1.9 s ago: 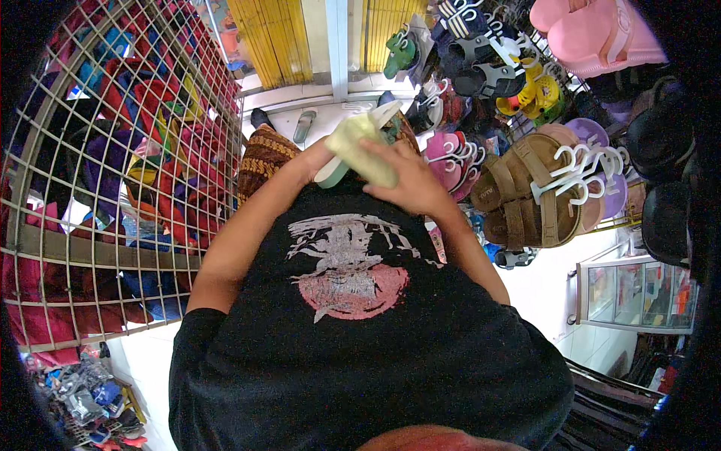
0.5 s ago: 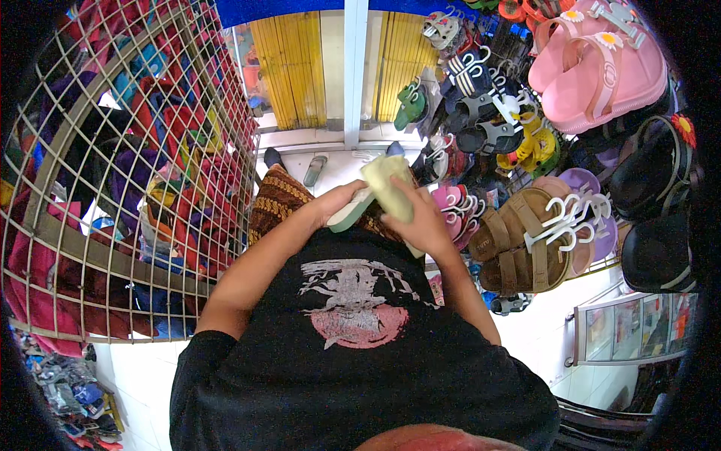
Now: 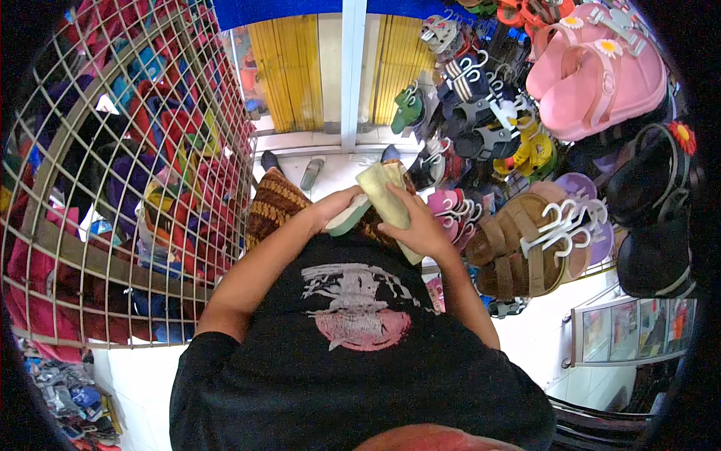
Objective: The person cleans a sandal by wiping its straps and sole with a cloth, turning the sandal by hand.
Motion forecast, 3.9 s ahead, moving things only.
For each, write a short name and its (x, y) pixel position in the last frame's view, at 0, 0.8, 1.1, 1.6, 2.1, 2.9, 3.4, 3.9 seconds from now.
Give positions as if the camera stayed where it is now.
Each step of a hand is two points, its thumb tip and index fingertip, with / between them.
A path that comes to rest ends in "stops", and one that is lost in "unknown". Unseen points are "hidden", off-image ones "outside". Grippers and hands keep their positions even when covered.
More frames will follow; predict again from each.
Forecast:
green sandal with white sole: (358, 206) (358, 198) (356, 183) (350, 183) (328, 138) (324, 150) (327, 152) (329, 162)
folded pale yellow-green cloth: (386, 200) (385, 175) (364, 162) (368, 150) (340, 124) (337, 142) (337, 149) (336, 167)
left hand: (367, 183)/(380, 199) (369, 179)/(374, 193) (358, 160)/(373, 174) (350, 168)/(361, 182) (317, 125)/(326, 130) (309, 136)/(330, 140) (320, 139)/(334, 144) (329, 152)/(335, 156)
right hand: (383, 229)/(392, 184) (386, 203)/(400, 169) (369, 189)/(374, 163) (364, 173)/(374, 150) (346, 149)/(348, 121) (337, 163)/(339, 140) (326, 162)/(340, 145) (486, 56)/(480, 52)

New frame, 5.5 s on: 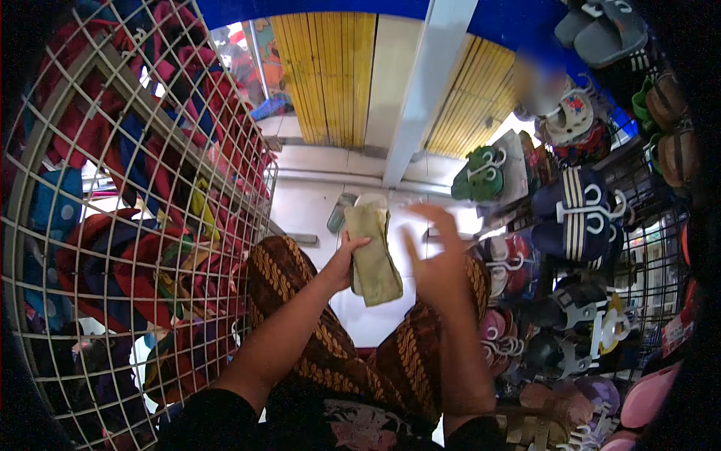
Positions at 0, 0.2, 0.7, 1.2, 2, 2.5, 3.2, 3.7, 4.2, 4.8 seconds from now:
green sandal with white sole: (363, 242) (373, 251) (372, 246) (366, 246) (371, 243) (376, 239) (373, 237) (371, 240) (372, 241) (382, 253)
folded pale yellow-green cloth: (373, 255) (382, 251) (388, 235) (384, 252) (395, 243) (389, 253) (388, 251) (385, 256) (385, 250) (403, 229)
left hand: (374, 239)/(371, 231) (369, 230)/(386, 233) (359, 224)/(383, 227) (353, 224)/(377, 225) (358, 223)/(382, 226) (378, 230)/(375, 225) (374, 225)/(384, 227) (378, 228)/(388, 231) (358, 215)/(387, 220) (367, 229)/(390, 234)
right hand: (416, 257)/(421, 229) (366, 268)/(380, 232) (376, 252)/(387, 221) (374, 265)/(383, 232) (383, 263)/(387, 226) (408, 254)/(415, 223) (618, 396)/(643, 362) (522, 273)/(530, 250) (378, 253)/(391, 220) (389, 239)/(399, 215)

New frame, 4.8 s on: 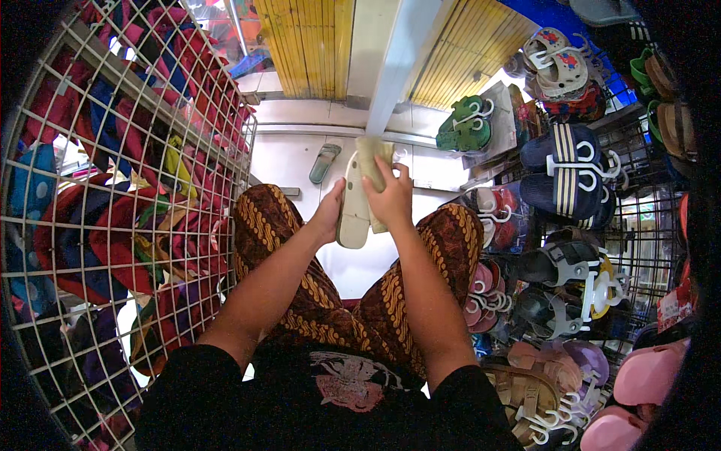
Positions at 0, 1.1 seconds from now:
folded pale yellow-green cloth: (376, 175) (362, 185)

